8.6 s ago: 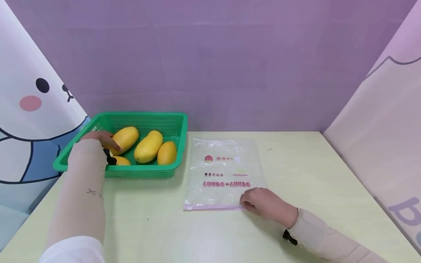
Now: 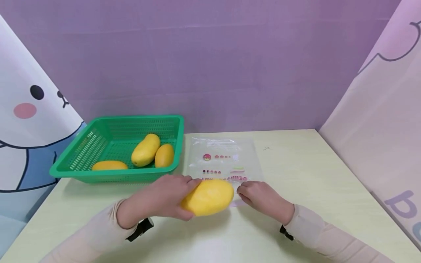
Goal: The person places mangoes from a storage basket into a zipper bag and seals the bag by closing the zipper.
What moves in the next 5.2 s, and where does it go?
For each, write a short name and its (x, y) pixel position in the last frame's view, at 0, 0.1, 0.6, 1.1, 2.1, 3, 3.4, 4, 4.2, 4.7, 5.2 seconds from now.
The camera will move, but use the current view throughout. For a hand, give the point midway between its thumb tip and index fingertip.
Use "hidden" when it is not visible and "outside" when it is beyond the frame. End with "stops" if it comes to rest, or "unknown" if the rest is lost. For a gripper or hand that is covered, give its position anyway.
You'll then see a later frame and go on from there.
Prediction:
large yellow mango: (208, 197) (209, 199) (212, 207) (214, 213) (219, 213) (221, 207) (221, 207) (221, 200) (221, 199) (221, 197) (222, 195)
left hand: (196, 200) (197, 201) (200, 210) (202, 216) (208, 217) (212, 212) (213, 210) (212, 206) (213, 207) (214, 203) (214, 202)
right hand: (242, 197) (242, 197) (242, 197) (241, 196) (241, 193) (235, 192) (236, 192) (234, 190) (234, 190) (233, 188) (233, 184)

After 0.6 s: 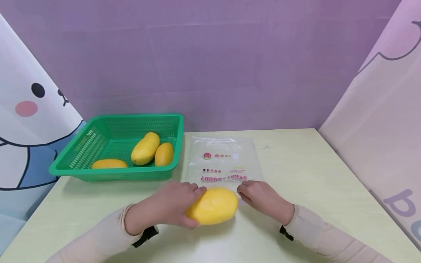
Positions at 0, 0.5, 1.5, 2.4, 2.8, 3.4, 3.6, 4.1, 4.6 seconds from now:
large yellow mango: (212, 206) (214, 212) (218, 212) (221, 206) (221, 206) (220, 199) (220, 198) (221, 196) (221, 194)
left hand: (200, 208) (201, 214) (207, 216) (212, 210) (212, 209) (212, 205) (213, 206) (213, 202) (214, 201)
right hand: (241, 196) (241, 195) (241, 192) (235, 191) (235, 191) (233, 189) (233, 189) (233, 187) (233, 183)

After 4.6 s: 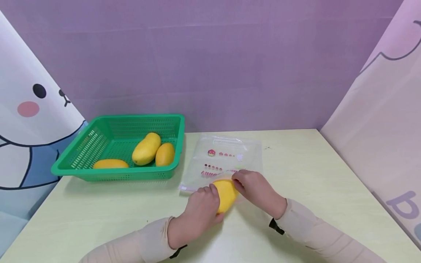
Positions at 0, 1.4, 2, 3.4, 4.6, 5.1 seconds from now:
large yellow mango: (222, 195) (224, 187) (226, 183) (228, 174) hidden hidden
left hand: (215, 202) (219, 192) (221, 190) (227, 180) unknown
right hand: (234, 184) (232, 182) (233, 180) (233, 176) stops

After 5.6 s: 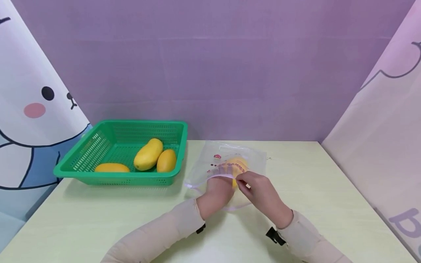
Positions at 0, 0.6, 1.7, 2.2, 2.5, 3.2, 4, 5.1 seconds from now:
left hand: (229, 182) (233, 192) (225, 195) (220, 190) (213, 182) (200, 169) (181, 155) (166, 133)

